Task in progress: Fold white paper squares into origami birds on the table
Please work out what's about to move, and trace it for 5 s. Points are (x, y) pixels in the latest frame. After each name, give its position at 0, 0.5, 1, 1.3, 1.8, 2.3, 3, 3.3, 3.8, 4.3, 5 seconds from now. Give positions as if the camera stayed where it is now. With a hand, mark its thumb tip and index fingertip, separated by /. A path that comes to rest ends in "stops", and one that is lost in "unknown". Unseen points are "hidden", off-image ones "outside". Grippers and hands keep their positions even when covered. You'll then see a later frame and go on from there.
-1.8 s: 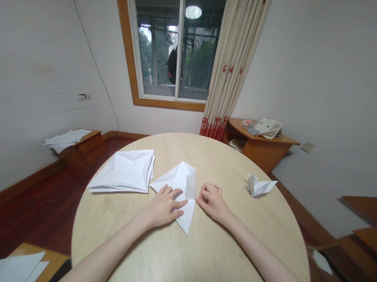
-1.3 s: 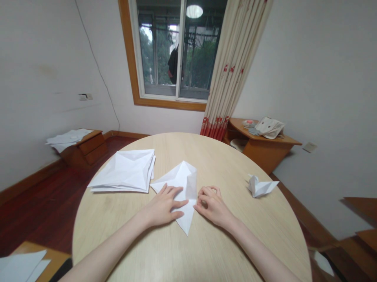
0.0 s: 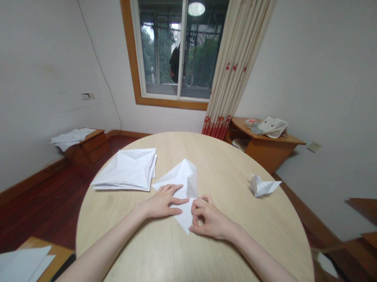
white origami paper sheet: (182, 189) (182, 189) (182, 189) (184, 189) (184, 186) (187, 184) (188, 182) (188, 185) (188, 186) (187, 186) (190, 187)
left hand: (182, 213)/(191, 202) (180, 214)/(190, 202) (182, 210)/(188, 204) (184, 207)/(189, 203) (191, 219)/(191, 205) (192, 230)/(194, 201) (179, 191)/(177, 184) (179, 190)/(177, 176) (181, 192)/(183, 175) (180, 199)/(183, 174) (182, 198)/(183, 175)
right hand: (191, 230)/(197, 229) (189, 235)/(196, 233) (191, 212)/(200, 217) (200, 199)/(199, 200) (204, 195)/(198, 194) (203, 193)/(204, 199) (199, 196)/(200, 201) (195, 200)/(195, 205) (195, 204)/(187, 204) (193, 210)/(186, 204) (192, 208)/(188, 209)

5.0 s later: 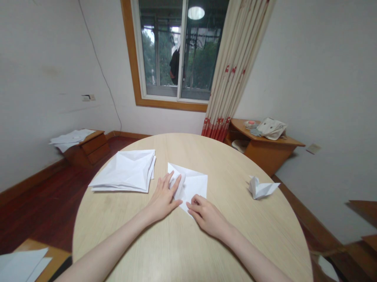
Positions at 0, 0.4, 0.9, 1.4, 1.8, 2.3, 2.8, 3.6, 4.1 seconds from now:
left hand: (180, 199)/(181, 176) (180, 198)/(180, 174) (180, 199)/(179, 175) (180, 199)/(179, 174) (181, 199)/(179, 173) (181, 199)/(178, 172) (182, 200)/(177, 172) (171, 202)/(174, 175) (168, 204)/(172, 186)
right hand: (190, 210)/(186, 211) (187, 206)/(187, 208) (187, 209)/(189, 210) (192, 214)/(195, 218) (196, 220)/(200, 222) (199, 229)/(203, 226) (195, 215)/(200, 217) (196, 235)/(189, 196) (201, 232)/(193, 199)

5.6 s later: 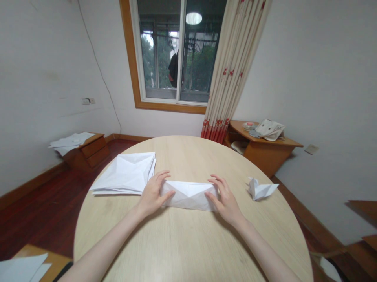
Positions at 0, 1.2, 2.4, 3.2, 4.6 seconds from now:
left hand: (172, 190)/(171, 177) (184, 206)/(188, 190) (179, 205)/(182, 190) (170, 204)/(174, 186) (177, 207)/(175, 178)
right hand: (208, 191)/(207, 182) (192, 204)/(187, 190) (194, 204)/(191, 191) (206, 207)/(201, 188) (200, 208)/(204, 180)

